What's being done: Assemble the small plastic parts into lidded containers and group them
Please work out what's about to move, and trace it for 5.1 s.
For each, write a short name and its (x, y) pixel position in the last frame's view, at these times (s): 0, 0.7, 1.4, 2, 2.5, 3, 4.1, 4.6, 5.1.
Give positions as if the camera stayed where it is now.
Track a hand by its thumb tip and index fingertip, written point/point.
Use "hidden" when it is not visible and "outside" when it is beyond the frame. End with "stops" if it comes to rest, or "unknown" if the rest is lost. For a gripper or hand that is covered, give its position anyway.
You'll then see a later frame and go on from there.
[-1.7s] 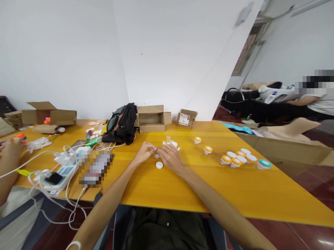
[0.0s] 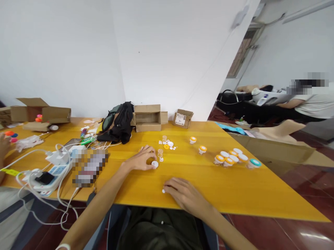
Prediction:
white round plastic disc: (155, 165) (158, 167) (161, 170) stops
left hand: (154, 168)/(155, 163) (158, 171)/(160, 168) (161, 174)/(161, 172) (162, 175)/(160, 173) (161, 172)/(162, 167) (146, 154)/(147, 157) (161, 167)/(160, 170) stops
right hand: (169, 192)/(162, 191) (166, 184)/(163, 187) (167, 170)/(164, 173) (165, 170)/(162, 173) (167, 170)/(162, 171) (167, 169)/(162, 171) (163, 173)/(161, 171) stops

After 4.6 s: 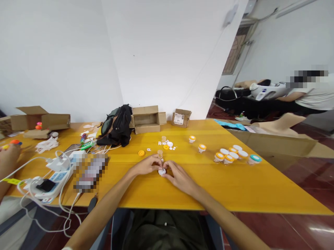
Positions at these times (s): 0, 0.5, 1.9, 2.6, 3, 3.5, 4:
left hand: (163, 169)/(162, 171) (162, 169)/(163, 172) (160, 170)/(161, 172) (158, 167)/(160, 170) (145, 155)/(146, 157) (145, 160)/(146, 163) (149, 160)/(151, 162)

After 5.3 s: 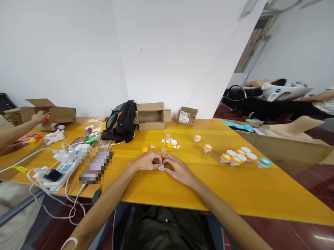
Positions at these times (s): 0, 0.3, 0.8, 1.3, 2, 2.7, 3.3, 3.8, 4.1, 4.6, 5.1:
left hand: (159, 166)/(160, 167) (158, 166)/(160, 167) (159, 165)/(159, 167) (158, 165)/(160, 168) (158, 165)/(160, 168) (159, 165)/(160, 169) (160, 165)/(161, 168) (157, 157)/(159, 159) (154, 154)/(157, 152) (157, 153)/(157, 154) (158, 152)/(160, 154)
right hand: (160, 168)/(161, 168) (160, 168)/(161, 167) (160, 168)/(160, 166) (160, 167)/(160, 166) (160, 168)/(160, 166) (160, 168)/(159, 166) (160, 167)/(159, 167) (161, 167)/(160, 165) (164, 161)/(164, 161) (165, 159)/(160, 158) (165, 159)/(162, 161)

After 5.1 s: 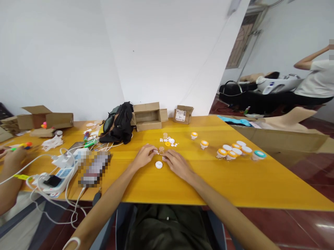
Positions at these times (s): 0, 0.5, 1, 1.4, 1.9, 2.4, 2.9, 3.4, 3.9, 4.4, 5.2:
white round plastic disc: (159, 165) (159, 165) (158, 165) (159, 166) (160, 167) (160, 168) (159, 168) (160, 165) (161, 162) (161, 159) (163, 158)
orange round cap: hidden hidden (146, 150) (158, 160) (159, 163) (159, 163) (159, 163) (159, 162) (161, 162) (164, 159) (165, 157)
left hand: (156, 152)/(158, 153) (149, 148)/(151, 145) (148, 154)/(150, 152) (161, 165)/(162, 161) (162, 168)/(162, 160) (161, 169)/(162, 164) (161, 169)/(161, 165) (162, 168)/(161, 163) (163, 168)/(163, 161) (164, 161)/(164, 153) (166, 161)/(163, 156)
right hand: (163, 158)/(161, 160) (164, 158)/(160, 159) (159, 168)/(158, 163) (158, 172)/(159, 164) (166, 157)/(163, 163) (166, 157)/(163, 164) (165, 158)/(162, 164) (163, 162)/(160, 166) (163, 165)/(161, 168) (165, 161)/(163, 158) (165, 160)/(163, 158)

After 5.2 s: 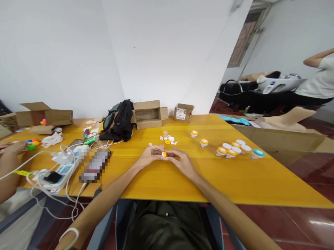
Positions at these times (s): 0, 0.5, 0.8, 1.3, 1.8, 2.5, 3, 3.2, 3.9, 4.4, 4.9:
orange round cap: (165, 155) (163, 157) (160, 158) (156, 158) stops
small white printed piece: hidden hidden hidden hidden (155, 149) (153, 142) (155, 143) stops
small white printed block: hidden hidden hidden (164, 158) (164, 153) (164, 146) (159, 142) stops
left hand: (166, 159)/(163, 153) (168, 164)/(165, 156) (164, 164)/(162, 160) (160, 165)/(155, 161) (154, 150)/(156, 147) (156, 144)/(152, 145) (157, 145)/(156, 146) (157, 146)/(157, 145) (157, 145)/(159, 145) stops
right hand: (165, 158)/(163, 156) (164, 159)/(164, 158) (162, 157)/(162, 159) (164, 159)/(160, 158) (166, 156)/(161, 158) (164, 146)/(161, 146) (161, 141)/(156, 142) (161, 142)/(155, 143) stops

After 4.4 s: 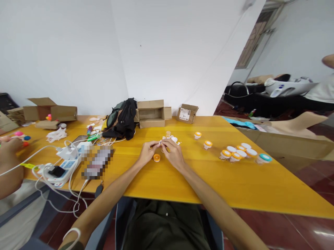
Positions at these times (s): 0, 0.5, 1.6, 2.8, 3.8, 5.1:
left hand: (160, 145)/(163, 145) (160, 144)/(162, 143) (161, 147)/(160, 144) (156, 146)/(159, 146) (160, 143)/(158, 139) (163, 146)/(162, 143)
right hand: (163, 144)/(157, 145) (163, 144)/(157, 144) (161, 142)/(162, 144) stops

